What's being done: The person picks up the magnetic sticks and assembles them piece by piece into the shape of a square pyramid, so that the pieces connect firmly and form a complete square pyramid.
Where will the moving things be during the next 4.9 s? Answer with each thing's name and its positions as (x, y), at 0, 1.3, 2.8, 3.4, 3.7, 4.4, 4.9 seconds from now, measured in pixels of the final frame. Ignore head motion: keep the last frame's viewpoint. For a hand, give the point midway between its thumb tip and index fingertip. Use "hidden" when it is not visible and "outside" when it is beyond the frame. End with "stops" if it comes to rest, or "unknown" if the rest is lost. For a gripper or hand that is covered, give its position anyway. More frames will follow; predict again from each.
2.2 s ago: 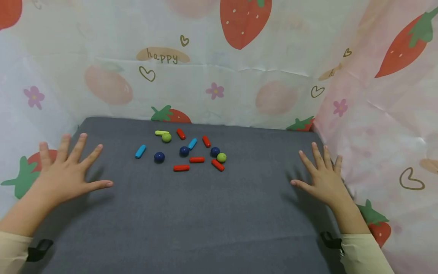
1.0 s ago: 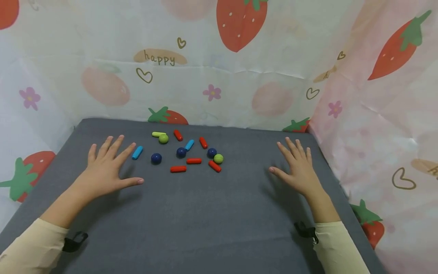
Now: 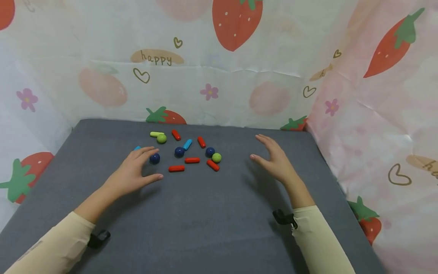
red magnetic stick: (177, 168) (177, 168) (177, 169) (180, 169) (181, 169) (195, 175) (205, 179)
green magnetic ball: (216, 158) (216, 158) (216, 157) (219, 156) (222, 157) (226, 173) (225, 179)
left hand: (162, 162) (177, 165) (179, 168) (181, 169) (183, 169) (196, 174) (205, 179)
right hand: (248, 146) (224, 149) (212, 156) (214, 155) (218, 155) (222, 170) (221, 175)

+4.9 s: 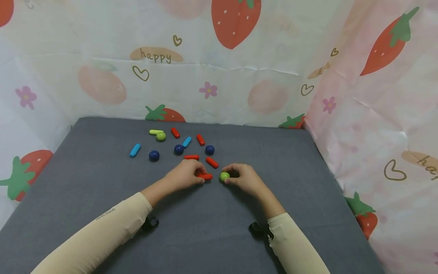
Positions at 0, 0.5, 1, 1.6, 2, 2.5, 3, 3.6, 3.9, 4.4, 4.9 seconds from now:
dark blue magnetic ball: (154, 155) (154, 155) (154, 155) (154, 155) (154, 155) (154, 155) (154, 155) (154, 156) (154, 157) (155, 158) (165, 162)
left hand: (205, 176) (210, 177) (211, 177) (211, 178) (200, 169) (172, 155) (157, 150) (158, 153) (158, 154) (160, 156) (167, 161)

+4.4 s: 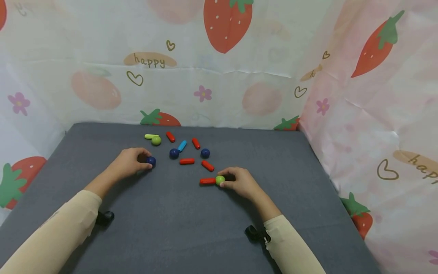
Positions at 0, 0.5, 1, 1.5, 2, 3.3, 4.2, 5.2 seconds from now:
red magnetic stick: (207, 181) (207, 181) (207, 181) (207, 181) (207, 181) (212, 186) (218, 189) (223, 189)
green magnetic ball: (220, 180) (220, 180) (220, 181) (220, 180) (220, 180) (224, 190) (224, 201) (225, 202)
dark blue magnetic ball: (151, 162) (160, 166) (171, 176) (183, 181) (190, 182) (200, 181) (215, 177) (223, 177)
left hand: (155, 160) (163, 165) (174, 174) (184, 178) (191, 180) (200, 178) (214, 174) (220, 174)
right hand: (216, 177) (216, 177) (216, 176) (216, 176) (215, 177) (221, 185) (221, 196) (223, 172)

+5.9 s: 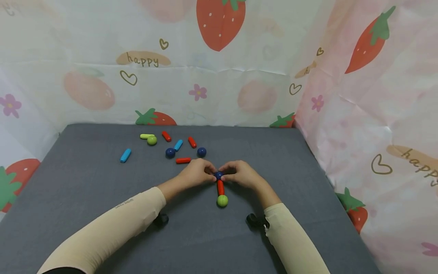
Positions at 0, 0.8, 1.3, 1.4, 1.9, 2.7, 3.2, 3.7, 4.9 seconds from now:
red magnetic stick: hidden (204, 164) (205, 165) (205, 165) (204, 170) (207, 177) stops
left hand: (215, 173) (203, 160) (203, 163) (202, 163) (202, 169) (204, 175) (204, 176) (202, 162) (202, 150)

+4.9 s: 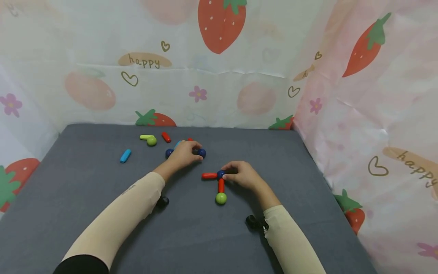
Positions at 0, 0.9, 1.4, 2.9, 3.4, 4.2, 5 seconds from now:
red magnetic stick: (221, 186) (221, 186) (221, 186) (221, 187) (219, 190) (195, 198) (194, 201)
green magnetic ball: (221, 199) (221, 199) (221, 199) (220, 200) (216, 203) (180, 201) (179, 201)
dark blue magnetic ball: (222, 174) (222, 175) (221, 175) (221, 176) (221, 178) (208, 194) (208, 201)
red magnetic stick: (209, 176) (209, 176) (209, 176) (209, 176) (210, 177) (204, 182) (206, 187)
dark blue magnetic ball: (201, 153) (202, 154) (193, 159) (197, 174) (198, 174) (200, 172) (205, 176)
left hand: (201, 151) (201, 153) (193, 159) (197, 174) (197, 172) (199, 169) (204, 173)
right hand: (219, 171) (219, 171) (219, 172) (219, 173) (219, 176) (208, 190) (208, 169)

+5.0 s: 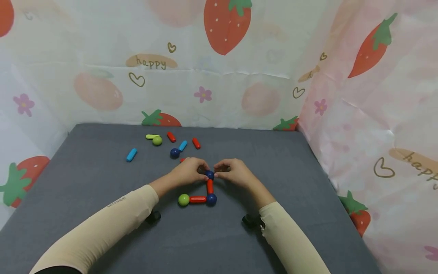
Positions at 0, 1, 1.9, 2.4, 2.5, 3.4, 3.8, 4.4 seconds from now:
red magnetic stick: (184, 160) (184, 160) (188, 161) (189, 160) (189, 161) (198, 177) stops
left hand: (208, 172) (189, 158) (187, 160) (187, 160) (187, 161) (195, 174) stops

